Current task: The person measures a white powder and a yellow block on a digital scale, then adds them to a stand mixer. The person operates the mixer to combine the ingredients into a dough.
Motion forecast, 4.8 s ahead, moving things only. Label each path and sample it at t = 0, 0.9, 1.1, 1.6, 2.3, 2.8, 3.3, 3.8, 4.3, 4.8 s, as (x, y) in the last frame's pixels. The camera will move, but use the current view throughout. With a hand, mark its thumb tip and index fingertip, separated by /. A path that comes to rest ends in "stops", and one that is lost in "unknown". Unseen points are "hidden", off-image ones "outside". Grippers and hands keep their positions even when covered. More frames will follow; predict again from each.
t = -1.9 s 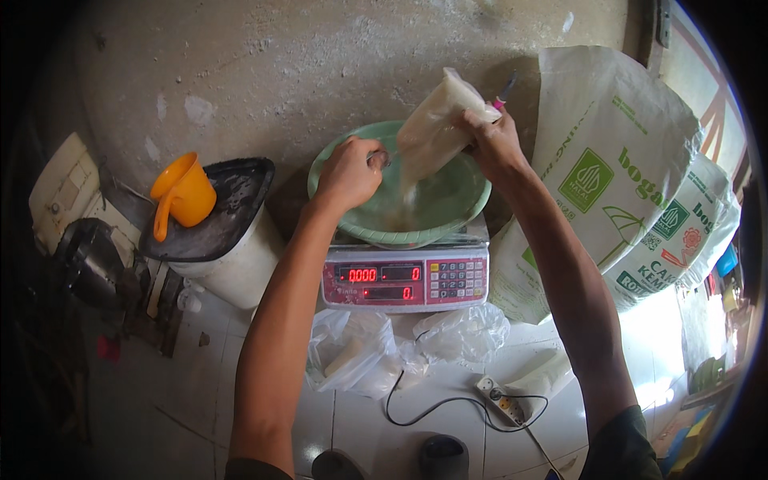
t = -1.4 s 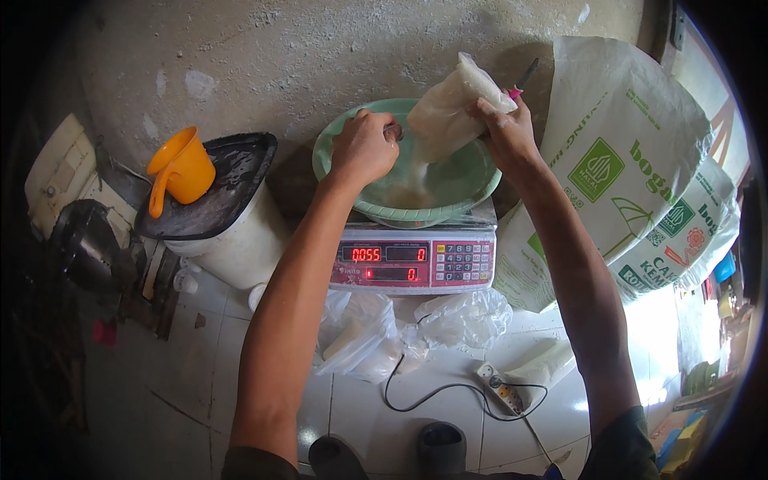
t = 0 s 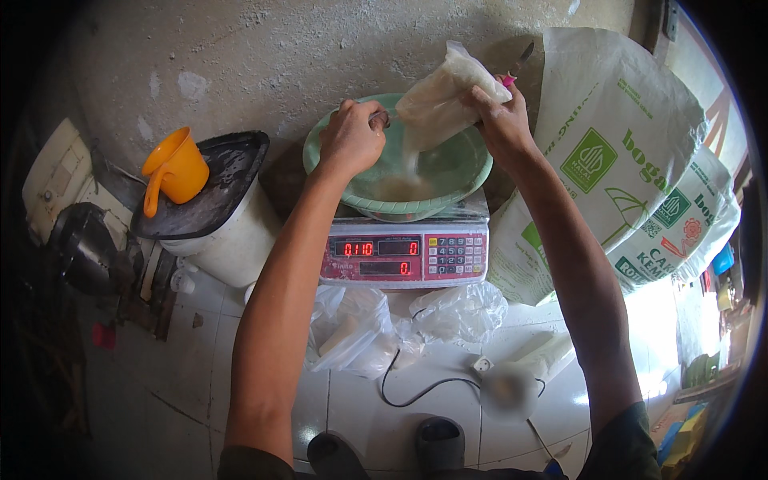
clear plastic bag of white powder: (444, 100) (442, 99) (444, 103) (446, 100) (446, 104) (455, 99) (445, 101) (441, 109) (484, 92) (457, 347)
small pink-handled knife: (511, 77) (510, 74) (511, 81) (513, 79) (513, 84) (525, 113) (515, 63) (508, 118) (554, 109) hidden
left hand: (377, 118)/(381, 118) (376, 118)/(379, 118) (382, 111)/(382, 109) (379, 109)/(377, 113) (382, 107)/(382, 110) (406, 55)/(406, 57) (379, 91)/(378, 96) (399, 54)/(399, 55) outside (460, 342)/(459, 333)
right hand: (469, 86)/(475, 80) (469, 83)/(473, 75) (469, 93)/(477, 87) (467, 89)/(480, 87) (466, 95)/(483, 92) (470, 123)/(499, 120) (475, 82)/(499, 83) (466, 127)/(491, 130) (460, 115)/(510, 104) (450, 354)/(463, 342)

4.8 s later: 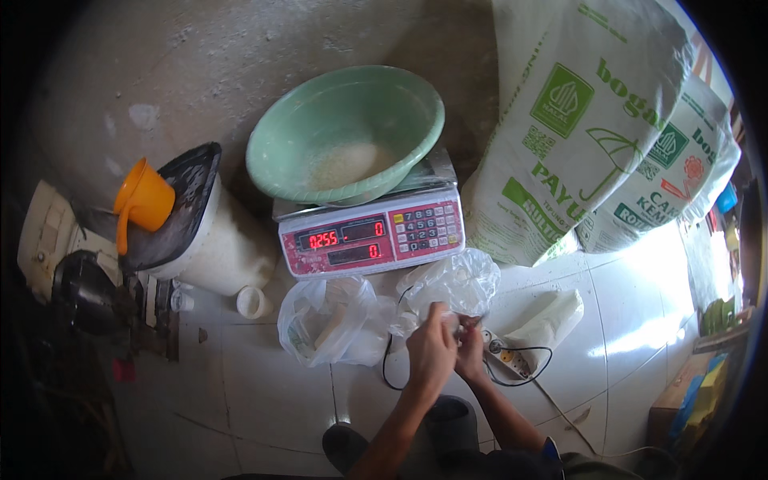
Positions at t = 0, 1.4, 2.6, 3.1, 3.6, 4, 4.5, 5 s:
small pink-handled knife: hidden hidden hidden hidden (515, 252) (420, 356) hidden hidden
right hand: (443, 332)/(456, 317) (432, 148)/(429, 138) (428, 148)/(428, 140) (427, 152)/(424, 143) (496, 245)/(493, 266) (412, 368)/(407, 362) (427, 350)/(443, 328) unknown

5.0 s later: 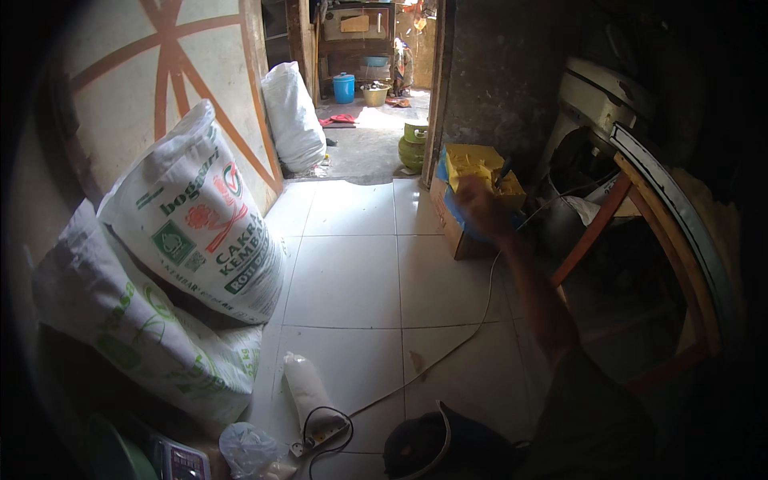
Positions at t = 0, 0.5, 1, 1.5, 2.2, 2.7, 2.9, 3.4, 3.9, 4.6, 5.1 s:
small pink-handled knife: hidden hidden hidden hidden hidden outside outside (122, 479) (123, 477) (129, 467) hidden
large black knife: (503, 172) (503, 164) (473, 188) (490, 203) (117, 479) hidden outside hidden hidden hidden hidden
thick chunk of yellow butter: hidden hidden hidden (491, 185) (106, 446) (125, 468) (128, 467) (127, 466) (128, 466) (129, 470) (135, 474)
left hand: (263, 469)/(256, 461) (263, 388)/(259, 382) (245, 386)/(243, 381) (216, 419)/(216, 414) unknown
right hand: (453, 197)/(456, 187) (493, 167)/(498, 160) (463, 182)/(463, 184) (472, 232)/(475, 232) outside outside outside outside outside outside outside

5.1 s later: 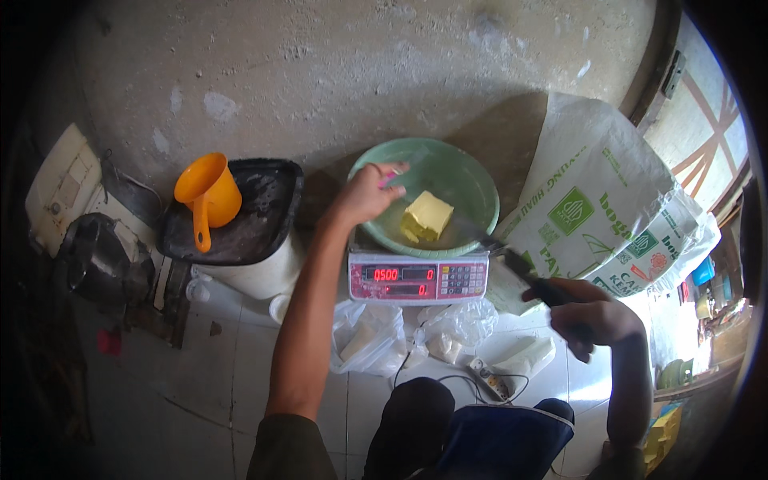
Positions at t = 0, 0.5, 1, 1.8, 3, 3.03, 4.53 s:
small pink-handled knife: (391, 176) (316, 355) hidden hidden (292, 385) (290, 388) hidden
large black knife: (516, 262) (628, 308) (631, 404) (641, 461) (583, 284) (574, 274) (637, 422)
thin slice of yellow butter: hidden hidden hidden hidden (529, 219) (511, 205) (429, 206)
left hand: (401, 192)/(407, 166) (329, 348)/(341, 347) (352, 345)/(357, 341) (525, 340)/(513, 333) (300, 375)/(317, 374) (296, 379)/(313, 378) (402, 353)/(405, 353)
right hand: (556, 314)/(535, 302) (630, 344)/(616, 339) (634, 402)/(634, 397) (638, 465)/(634, 464) (606, 317)/(596, 307) (596, 303)/(588, 291) (627, 444)/(624, 445)

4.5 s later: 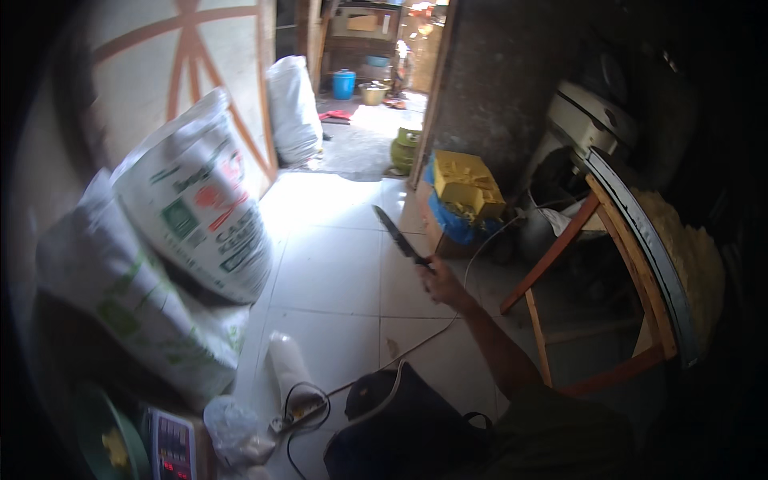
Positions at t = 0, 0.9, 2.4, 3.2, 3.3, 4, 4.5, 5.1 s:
large black knife: (402, 240) (497, 208) (500, 180) hidden hidden hidden hidden hidden
left hand: outside (265, 331)/(277, 337) (255, 337)/(265, 341) (341, 292)/(328, 283) (354, 284)/(341, 273) outside outside outside
right hand: (426, 257)/(429, 257) (496, 212)/(501, 215) (507, 171)/(513, 171) (343, 312)/(330, 318) (341, 309)/(330, 316) (363, 289)/(354, 285) (325, 304)/(321, 299) (375, 297)/(372, 293)

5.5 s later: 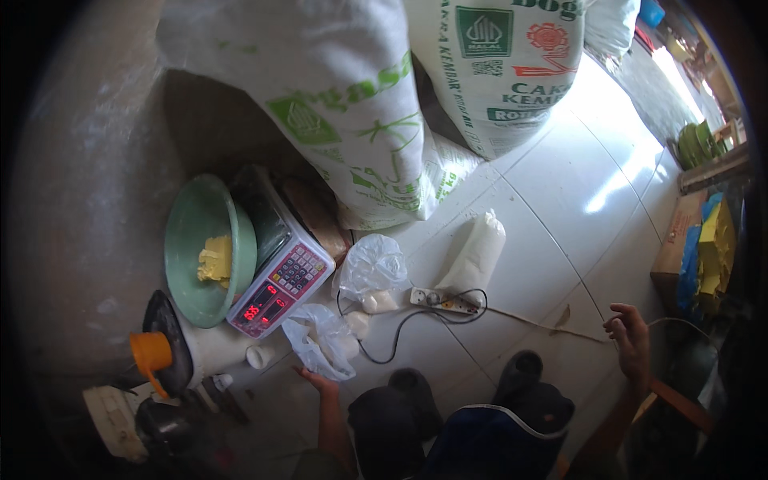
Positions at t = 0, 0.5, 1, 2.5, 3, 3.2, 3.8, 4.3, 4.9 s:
left hand: (301, 366)/(299, 361) (390, 438)/(382, 398) unknown

